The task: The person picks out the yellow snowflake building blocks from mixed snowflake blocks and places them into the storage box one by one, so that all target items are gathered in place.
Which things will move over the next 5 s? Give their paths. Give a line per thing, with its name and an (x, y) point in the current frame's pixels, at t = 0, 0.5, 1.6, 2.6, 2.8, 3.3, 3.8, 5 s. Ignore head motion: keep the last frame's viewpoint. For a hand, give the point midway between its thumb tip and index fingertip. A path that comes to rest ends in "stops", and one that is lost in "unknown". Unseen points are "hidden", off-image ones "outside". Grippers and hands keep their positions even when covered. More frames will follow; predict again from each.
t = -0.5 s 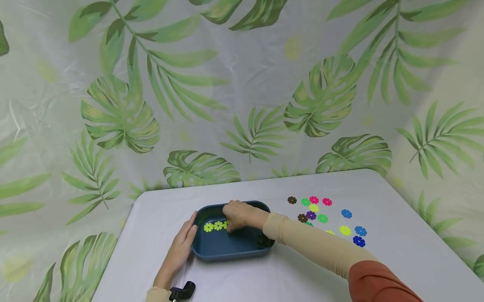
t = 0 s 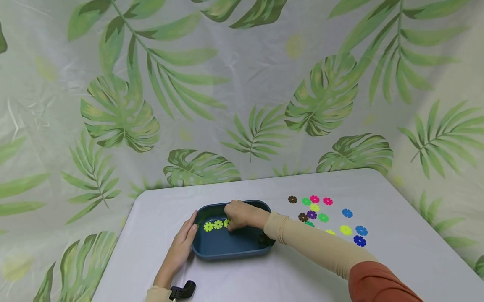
right hand: (234, 226) (233, 218) (311, 198) (321, 211) (320, 211) (320, 211) (319, 209) (316, 205)

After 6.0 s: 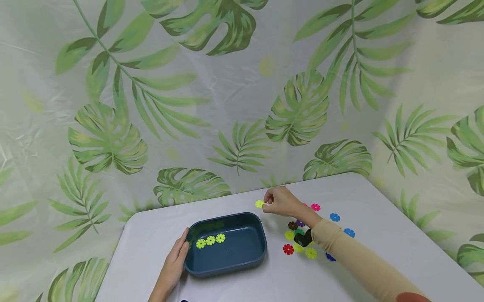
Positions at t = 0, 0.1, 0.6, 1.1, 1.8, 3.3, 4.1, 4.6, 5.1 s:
yellow snowflake block: (259, 204) (255, 204) (235, 212) (228, 220) (225, 227) (228, 232) stops
right hand: (268, 204) (264, 205) (243, 211) (236, 220) (233, 227) (233, 231) stops

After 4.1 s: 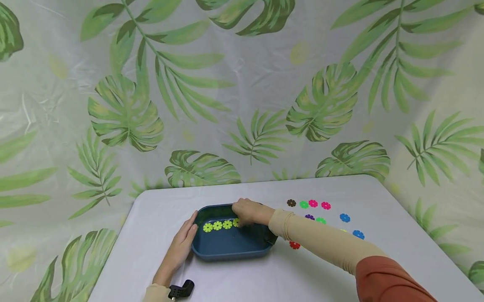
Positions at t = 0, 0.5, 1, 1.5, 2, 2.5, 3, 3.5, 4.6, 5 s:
right hand: (242, 223) (244, 223) (244, 222) (251, 202) (302, 190) (345, 210) (353, 232) (350, 237) (346, 235) (346, 233)

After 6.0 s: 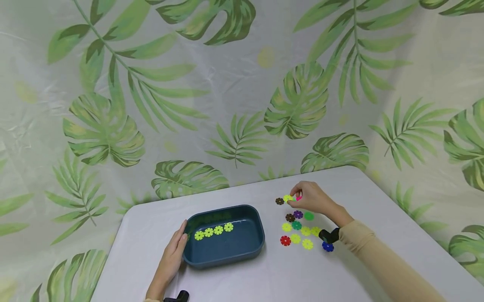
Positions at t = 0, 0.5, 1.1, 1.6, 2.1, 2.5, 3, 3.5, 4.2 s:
yellow snowflake block: (288, 198) (261, 197) (241, 207) (234, 214) (235, 217) (236, 219) (236, 222) stops
right hand: (292, 200) (266, 198) (246, 207) (239, 214) (240, 217) (241, 220) stops

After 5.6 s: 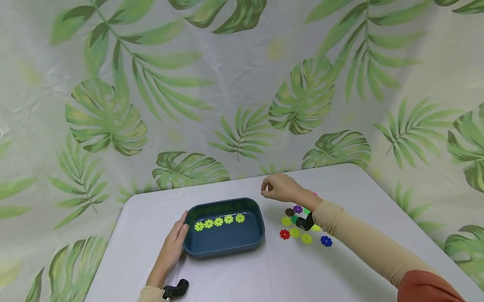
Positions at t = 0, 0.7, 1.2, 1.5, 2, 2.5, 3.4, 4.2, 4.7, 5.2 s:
yellow snowflake block: (316, 227) (316, 227) (316, 227) (316, 227) (316, 227) (316, 226) (309, 210) (262, 197) (239, 201) (222, 207)
right hand: (265, 193) (318, 206) (325, 223) (323, 226) (320, 227) (319, 227) (313, 211) (267, 198) (243, 201) (227, 208)

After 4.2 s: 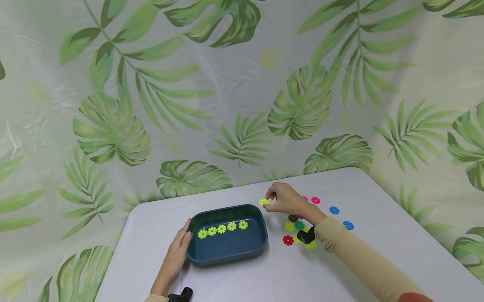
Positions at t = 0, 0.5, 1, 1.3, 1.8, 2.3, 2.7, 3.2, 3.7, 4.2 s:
yellow snowflake block: (264, 202) (240, 206) (224, 213) (216, 219) (207, 229) (204, 236) (202, 240) (202, 244) stops
right hand: (269, 203) (245, 206) (229, 213) (221, 219) (213, 228) (209, 236) (208, 240) (207, 242) stops

